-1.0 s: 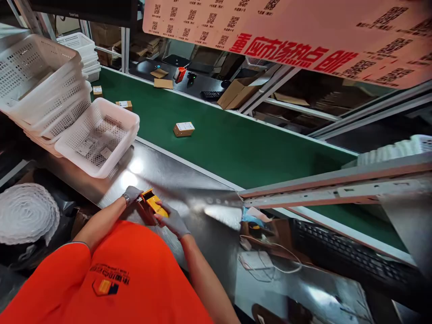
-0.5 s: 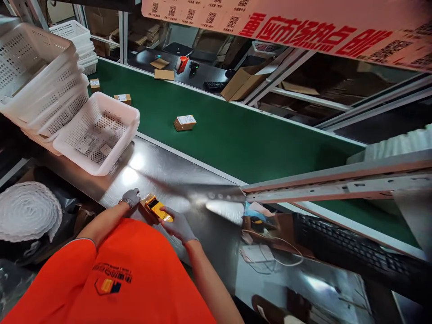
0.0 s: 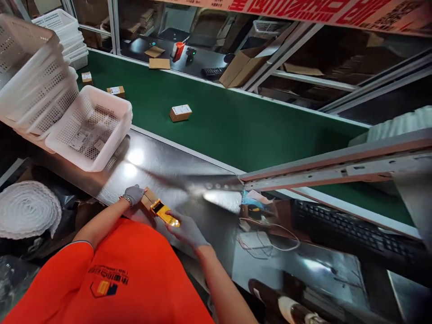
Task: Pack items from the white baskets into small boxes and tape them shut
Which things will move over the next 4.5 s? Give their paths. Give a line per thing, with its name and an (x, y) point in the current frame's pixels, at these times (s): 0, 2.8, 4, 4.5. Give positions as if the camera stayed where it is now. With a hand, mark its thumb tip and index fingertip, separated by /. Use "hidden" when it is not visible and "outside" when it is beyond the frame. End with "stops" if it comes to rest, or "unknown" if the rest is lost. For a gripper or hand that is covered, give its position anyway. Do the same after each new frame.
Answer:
yellow tape dispenser: (165, 215) (193, 210) stops
small brown cardboard box: (150, 202) (154, 191) (156, 195) hidden
item in clear plastic bag: (99, 132) (128, 134) (152, 187) (151, 192)
left hand: (144, 191)/(141, 194) (122, 151)/(118, 149) (152, 181)/(151, 188) (145, 176)/(141, 187)
right hand: (167, 225)/(164, 214) (165, 175)/(163, 173) (162, 188)/(157, 194) (162, 189)/(158, 194)

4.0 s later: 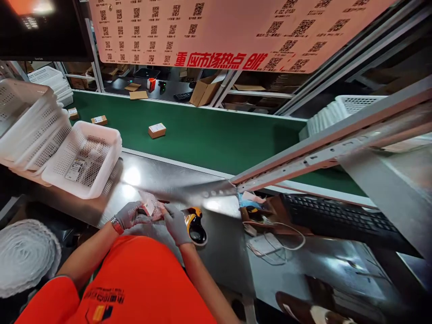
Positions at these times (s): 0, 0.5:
left hand: (149, 200)/(150, 207) (142, 196)/(140, 208)

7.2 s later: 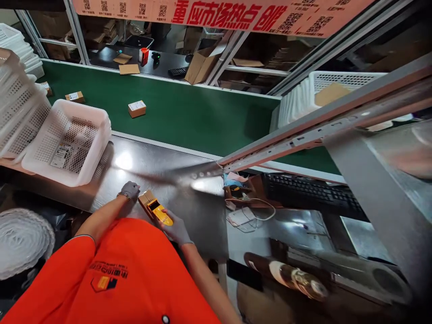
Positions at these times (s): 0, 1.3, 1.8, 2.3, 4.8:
yellow tape dispenser: (159, 213) (173, 226) (164, 205) (154, 205) (198, 200)
small brown cardboard box: (149, 204) (165, 214) (148, 201) (130, 196) (144, 187)
left hand: (141, 189)/(137, 192) (155, 214)/(167, 209) (156, 203)/(158, 192) (128, 200)/(135, 189) unknown
right hand: (160, 222)/(160, 213) (174, 237)/(172, 224) (165, 215)/(163, 203) (158, 216)/(155, 203) (154, 195)/(156, 189)

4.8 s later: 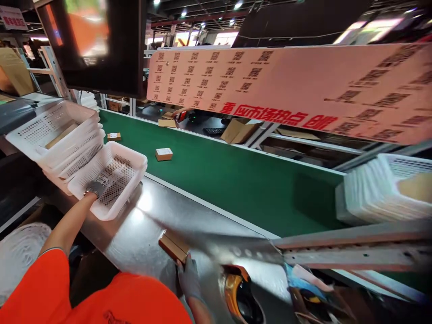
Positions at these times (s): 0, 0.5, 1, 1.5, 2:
small brown cardboard box: (174, 247) (185, 249) (250, 301) stops
white shipping label: hidden hidden (196, 264) (190, 253) (185, 243)
right hand: (178, 259)/(181, 251) (187, 251)/(185, 248) (197, 259)/(188, 259) (195, 256)/(184, 258) (194, 264)/(184, 262)

